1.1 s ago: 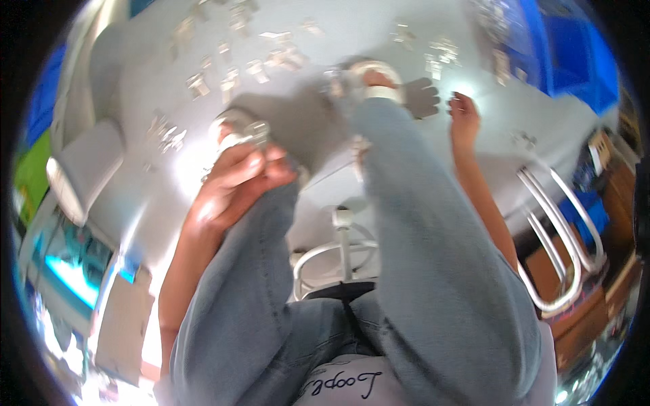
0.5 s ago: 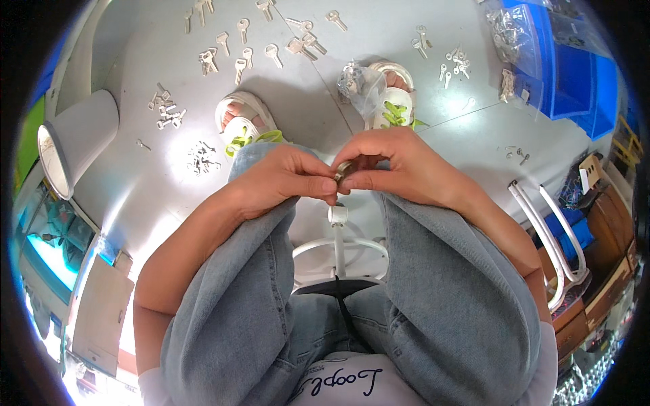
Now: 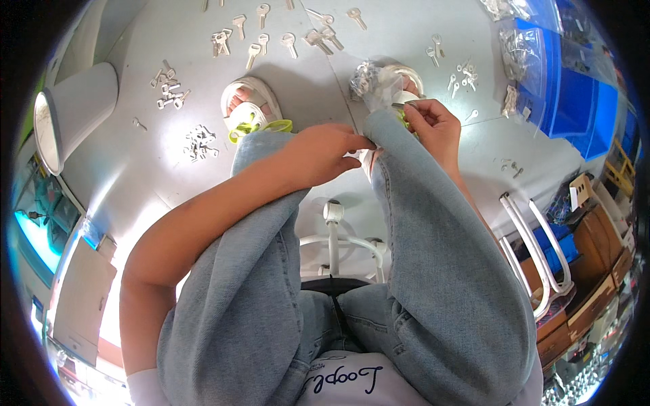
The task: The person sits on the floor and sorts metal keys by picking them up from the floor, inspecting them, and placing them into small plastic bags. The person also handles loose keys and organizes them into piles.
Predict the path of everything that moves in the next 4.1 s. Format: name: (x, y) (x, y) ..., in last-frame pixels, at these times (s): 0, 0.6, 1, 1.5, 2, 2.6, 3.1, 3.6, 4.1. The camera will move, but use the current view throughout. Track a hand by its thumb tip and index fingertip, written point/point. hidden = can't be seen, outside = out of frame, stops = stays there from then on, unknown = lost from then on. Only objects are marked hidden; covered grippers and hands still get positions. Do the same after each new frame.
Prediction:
printed clear zip bag of small keys: (373, 84) (371, 85) (362, 85) (392, 59) (328, 114) (358, 109) (356, 113) (348, 114) (342, 110)
left hand: (354, 163)/(370, 148) (340, 165)/(353, 153) (330, 114)/(331, 106) (343, 65)/(351, 52) (318, 116)/(326, 96) (346, 123)/(350, 118) (345, 125)/(350, 120) (333, 120)/(338, 116) (326, 127)/(326, 122)
right hand: (408, 108)/(407, 108) (379, 124)/(383, 115) (397, 113)/(397, 117) (479, 78)/(476, 66) (367, 131)/(373, 125) (369, 124)/(371, 121) (366, 130)/(370, 127) (366, 130)/(371, 129) (403, 24)/(399, 15)

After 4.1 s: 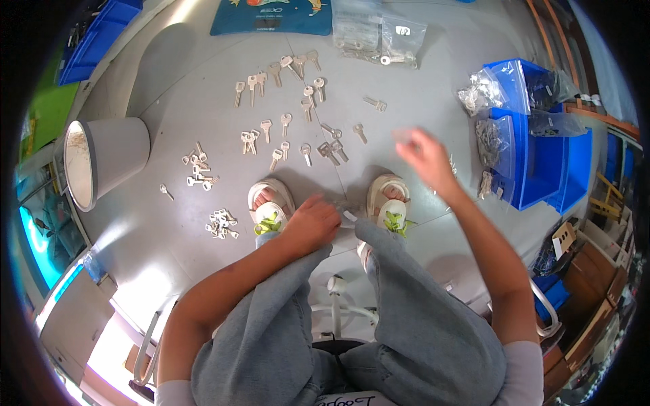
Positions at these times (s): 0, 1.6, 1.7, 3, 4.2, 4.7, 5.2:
printed clear zip bag of small keys: (344, 212) (367, 233) (364, 230) (364, 216) (364, 216) (364, 216) hidden
clear plastic zip bag: hidden (405, 160) (405, 161) (316, 219) (328, 247) (326, 235) (329, 233)
left hand: (332, 228)/(333, 224) (377, 218)/(383, 208) (372, 206)/(379, 197) (317, 223)/(314, 225) (329, 254)/(323, 259) (332, 255)/(325, 258) (330, 252)/(327, 247)
right hand: (395, 146)/(392, 135) (434, 189)/(406, 168) (432, 189)/(403, 168) (323, 243)/(327, 236) (333, 249)/(338, 250) (331, 247)/(339, 252) (339, 250)/(345, 248)

